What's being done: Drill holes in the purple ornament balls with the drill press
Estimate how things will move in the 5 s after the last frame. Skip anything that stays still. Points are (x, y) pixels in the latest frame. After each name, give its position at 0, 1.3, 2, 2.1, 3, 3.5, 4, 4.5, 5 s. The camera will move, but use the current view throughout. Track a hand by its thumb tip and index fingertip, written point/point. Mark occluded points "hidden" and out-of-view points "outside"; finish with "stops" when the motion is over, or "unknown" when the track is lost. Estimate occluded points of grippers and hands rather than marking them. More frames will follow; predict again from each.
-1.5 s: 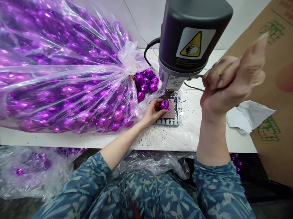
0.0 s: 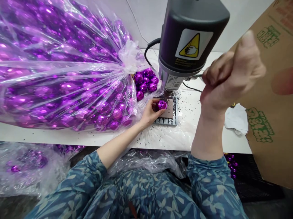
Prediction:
purple ornament ball: (162, 105) (150, 155) (150, 155) (150, 155) (150, 155) (150, 155) (150, 155) (150, 155) hidden
purple ornament ball: hidden (158, 106) (163, 106) (163, 105) (167, 104) (167, 104) (167, 104) (159, 140) (142, 156)
left hand: (165, 110)/(159, 102) (150, 101)/(155, 98) (160, 110)/(159, 100) (161, 110)/(159, 101) (166, 110)/(162, 101) (167, 111)/(162, 101) (167, 111)/(162, 101) (157, 145)/(156, 136) (142, 97)/(146, 94)
right hand: (257, 35)/(218, 84) (288, 27)/(224, 76) (278, 33)/(219, 71) (279, 34)/(220, 72) (257, 60)/(210, 88) (228, 80)/(210, 105) (214, 94)/(200, 110) (269, 39)/(220, 86) (264, 40)/(221, 87)

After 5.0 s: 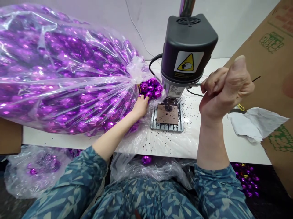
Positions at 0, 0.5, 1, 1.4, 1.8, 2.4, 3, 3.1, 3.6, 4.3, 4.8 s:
purple ornament ball: hidden hidden (148, 96) (161, 111) (166, 110) (171, 112) (170, 112) (170, 111) (170, 112) (163, 148) (147, 162)
left hand: (147, 105)/(151, 102) (146, 99)/(150, 99) (150, 102)/(150, 94) (162, 113)/(159, 105) (166, 114)/(163, 106) (170, 116)/(167, 108) (170, 116)/(166, 108) (170, 116)/(166, 108) (170, 116)/(166, 108) (163, 154)/(163, 145) (152, 100)/(157, 96)
right hand: (245, 58)/(219, 95) (244, 60)/(218, 94) (241, 63)/(217, 95) (245, 65)/(217, 95) (246, 66)/(217, 95) (244, 69)/(216, 97) (226, 85)/(211, 108) (221, 88)/(210, 109) (212, 99)/(202, 113) (249, 55)/(219, 86) (244, 55)/(218, 89)

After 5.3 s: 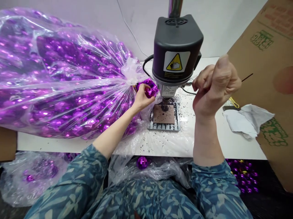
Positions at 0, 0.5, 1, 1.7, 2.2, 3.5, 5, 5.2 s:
purple ornament ball: (149, 92) (159, 112) (164, 111) (165, 111) (165, 112) (144, 176) hidden hidden
left hand: (154, 98)/(152, 90) (160, 116)/(161, 107) (167, 116)/(164, 107) (167, 116)/(164, 107) (167, 116)/(162, 107) (156, 138)/(156, 135) (161, 111)/(159, 105) (163, 114)/(160, 106)
right hand: (226, 57)/(208, 89) (228, 58)/(208, 90) (231, 61)/(210, 91) (224, 65)/(207, 96) (212, 84)/(204, 106) (231, 43)/(212, 80) (236, 57)/(206, 84) (229, 56)/(203, 82)

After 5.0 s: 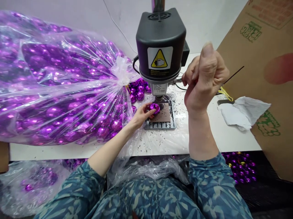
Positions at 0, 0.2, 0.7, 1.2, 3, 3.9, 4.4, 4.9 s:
purple ornament ball: (154, 109) (156, 109) (158, 109) (158, 109) (136, 161) hidden hidden hidden
purple ornament ball: hidden hidden hidden hidden (142, 94) (159, 110) stops
left hand: (156, 110)/(154, 104) (158, 112)/(155, 105) (163, 114)/(160, 104) (163, 114)/(159, 105) (145, 96)/(143, 90) (160, 115)/(157, 105) (162, 114)/(157, 106) (163, 114)/(157, 106)
right hand: (216, 48)/(194, 79) (211, 48)/(191, 77) (215, 53)/(196, 85) (194, 83)/(193, 104) (216, 28)/(199, 72) (214, 41)/(192, 71) (215, 47)/(193, 83) (199, 77)/(193, 102)

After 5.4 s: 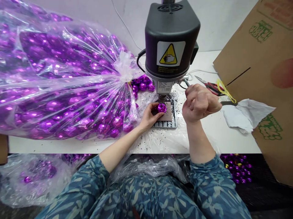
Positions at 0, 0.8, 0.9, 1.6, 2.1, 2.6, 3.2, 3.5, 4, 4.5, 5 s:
drill press feed lever: (187, 83) (186, 77) (186, 78) (187, 78) (188, 78) (188, 79) (187, 82) (187, 83) (187, 85) (188, 77) (187, 77)
purple ornament ball: (162, 108) (139, 162) (139, 162) hidden hidden hidden hidden hidden hidden hidden hidden
purple ornament ball: hidden hidden hidden (149, 103) (158, 106) (161, 109) (162, 108) (162, 109) (162, 109) (147, 159) hidden
left hand: (164, 113)/(159, 105) (154, 151)/(154, 147) (146, 118)/(150, 117) (149, 99)/(148, 95) (160, 110)/(155, 102) (163, 114)/(159, 104) (163, 114)/(159, 104) (163, 114)/(159, 104) (163, 114)/(160, 104) (154, 162)/(152, 153) (136, 108)/(139, 106)
right hand: (199, 94)/(194, 107) (234, 32)/(208, 75) (232, 30)/(208, 75) (230, 37)/(206, 78) (240, 45)/(206, 80) (220, 62)/(201, 94) (204, 84)/(198, 105) (200, 90)/(197, 106) (198, 92)/(194, 107) (244, 23)/(215, 65) (241, 25)/(213, 68)

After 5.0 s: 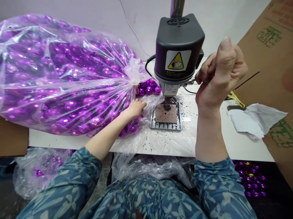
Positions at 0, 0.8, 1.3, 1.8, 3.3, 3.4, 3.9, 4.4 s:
purple ornament ball: hidden (162, 110) (167, 109) (168, 111) (166, 112) (164, 115) (151, 164) (151, 164)
left hand: (142, 110)/(145, 108) (163, 110)/(158, 105) (167, 112)/(162, 107) (169, 116)/(165, 107) (168, 116)/(163, 109) (167, 120)/(162, 113) (150, 140)/(158, 139) (138, 119)/(142, 116)
right hand: (239, 39)/(217, 74) (236, 47)/(212, 76) (234, 51)/(211, 75) (227, 61)/(210, 89) (231, 52)/(210, 84) (239, 43)/(213, 77) (235, 45)/(215, 75) (233, 44)/(214, 74)

